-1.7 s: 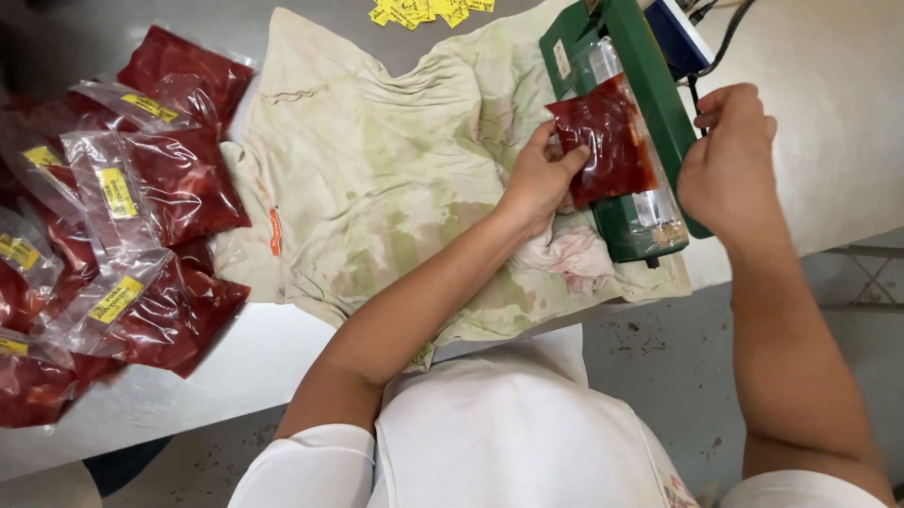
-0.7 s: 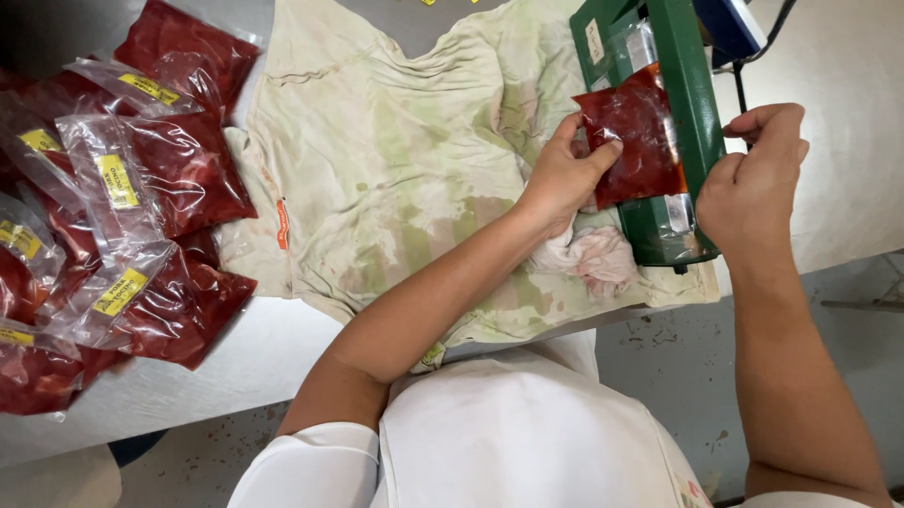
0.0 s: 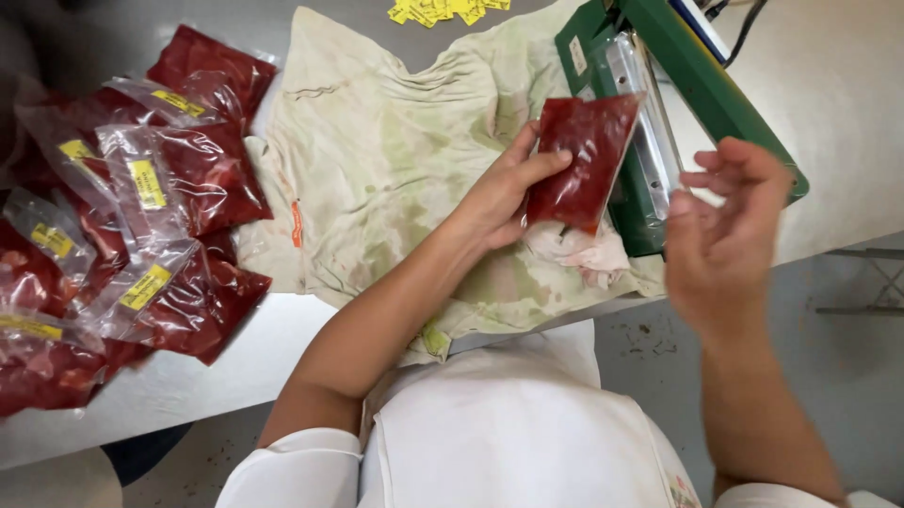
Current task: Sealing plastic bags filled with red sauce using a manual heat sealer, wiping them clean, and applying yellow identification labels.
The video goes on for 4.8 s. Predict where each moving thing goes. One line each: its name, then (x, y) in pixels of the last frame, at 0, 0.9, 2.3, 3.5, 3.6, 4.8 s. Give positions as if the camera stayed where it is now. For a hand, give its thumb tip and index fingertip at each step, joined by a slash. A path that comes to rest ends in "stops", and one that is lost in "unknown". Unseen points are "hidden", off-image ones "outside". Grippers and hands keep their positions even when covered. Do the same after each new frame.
red sauce bag with yellow label: (582, 159) (521, 253) (224, 62) stops
unlabeled red sauce bag: hidden hidden hidden outside outside (488, 247)
left hand: (569, 159)/(566, 125) (499, 233)/(496, 209) (219, 104)/(233, 119) outside outside (453, 232)/(458, 233)
right hand: (684, 196)/(720, 149) (565, 261)/(550, 259) (542, 266)/(534, 260) (539, 288)/(528, 283) (534, 288)/(524, 284) (540, 233)/(538, 227)

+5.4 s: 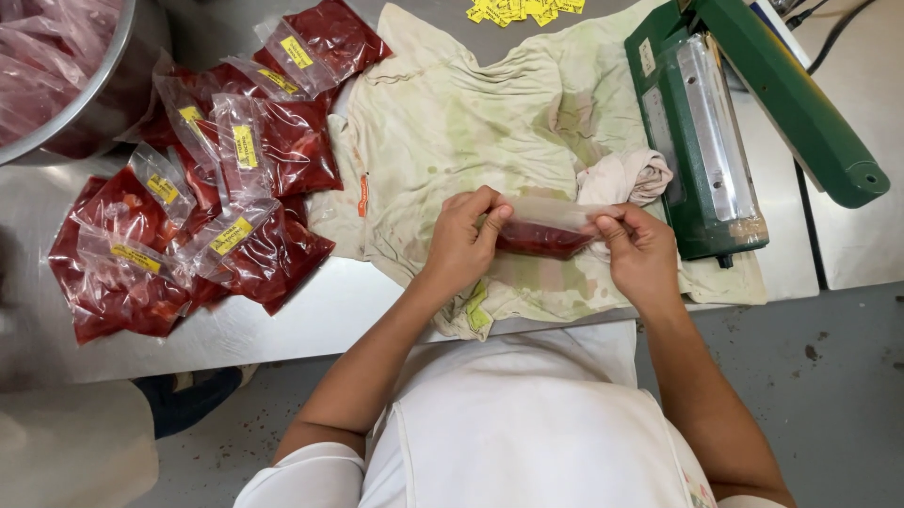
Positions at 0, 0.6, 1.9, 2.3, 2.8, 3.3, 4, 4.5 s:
unlabeled red sauce bag: (545, 231) (541, 237) hidden (500, 248) (531, 237) (537, 238) (524, 246) (646, 235)
pink-stained white rag: (624, 181) (613, 202) (510, 273) (560, 257) (584, 79) stops
left hand: (508, 207)/(506, 217) (505, 209)/(507, 223) (508, 237)/(500, 240) (497, 232)/(498, 232) (488, 228)/(495, 226) (496, 225)/(498, 233) (486, 239)/(489, 246) (606, 236)/(624, 201)
right hand: (596, 214)/(590, 218) (629, 186)/(614, 174) (528, 241)/(525, 226) (623, 235)/(596, 205) (570, 234)/(585, 178) (591, 218)/(581, 226) (541, 234)/(546, 236) (703, 214)/(704, 230)

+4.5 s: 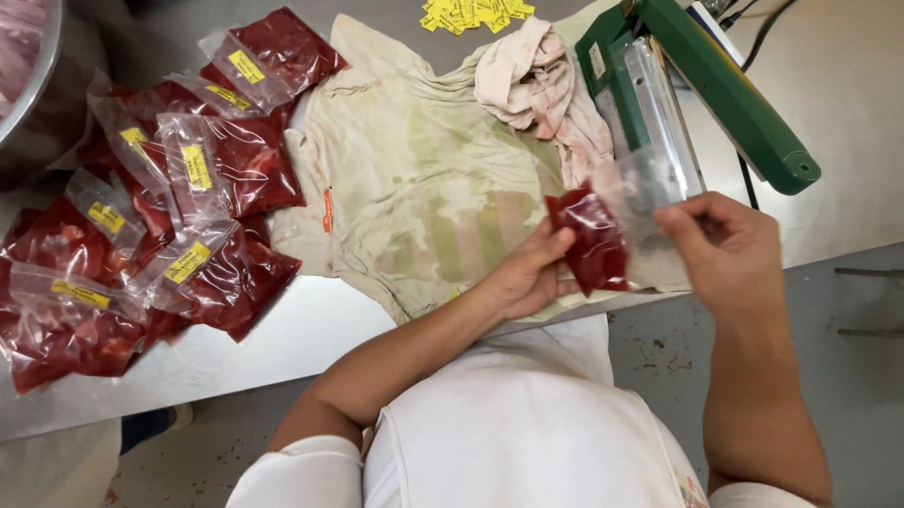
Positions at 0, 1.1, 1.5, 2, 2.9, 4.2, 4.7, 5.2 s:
unlabeled red sauce bag: (610, 231) (639, 124) (639, 123) (639, 128) (637, 128) (634, 132) (632, 135) (607, 172)
left hand: (573, 236)/(586, 200) (662, 112)/(603, 117) (659, 114)/(604, 118) (661, 119)/(607, 121) (658, 114)/(613, 119) (627, 118)/(615, 123) (636, 114)/(617, 110) (605, 143)/(607, 168)
right hand: (660, 209)/(662, 224) (708, 106)/(697, 93) (715, 146)/(721, 154) (816, 85)/(805, 88) (759, 122)/(749, 93) (732, 155)/(728, 126) (742, 141)/(729, 104) (608, 213)/(642, 156)

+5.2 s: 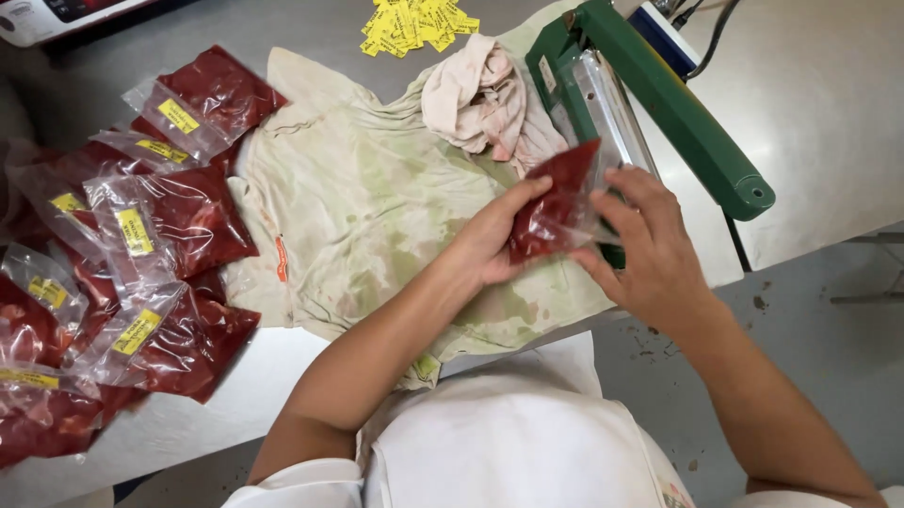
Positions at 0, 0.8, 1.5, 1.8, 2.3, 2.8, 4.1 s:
unlabeled red sauce bag: (562, 205) (604, 292) (607, 163) (602, 157) stops
left hand: (558, 173)/(565, 193) (579, 292)/(589, 260) (605, 151)/(586, 143) (591, 148)/(577, 133) (598, 147)/(584, 135) stops
right hand: (564, 253)/(593, 192) (643, 242)/(638, 270) (669, 107)/(653, 117) (682, 137)/(674, 152) (817, 47)/(798, 42) (696, 165)/(688, 137) (727, 127)/(708, 104)

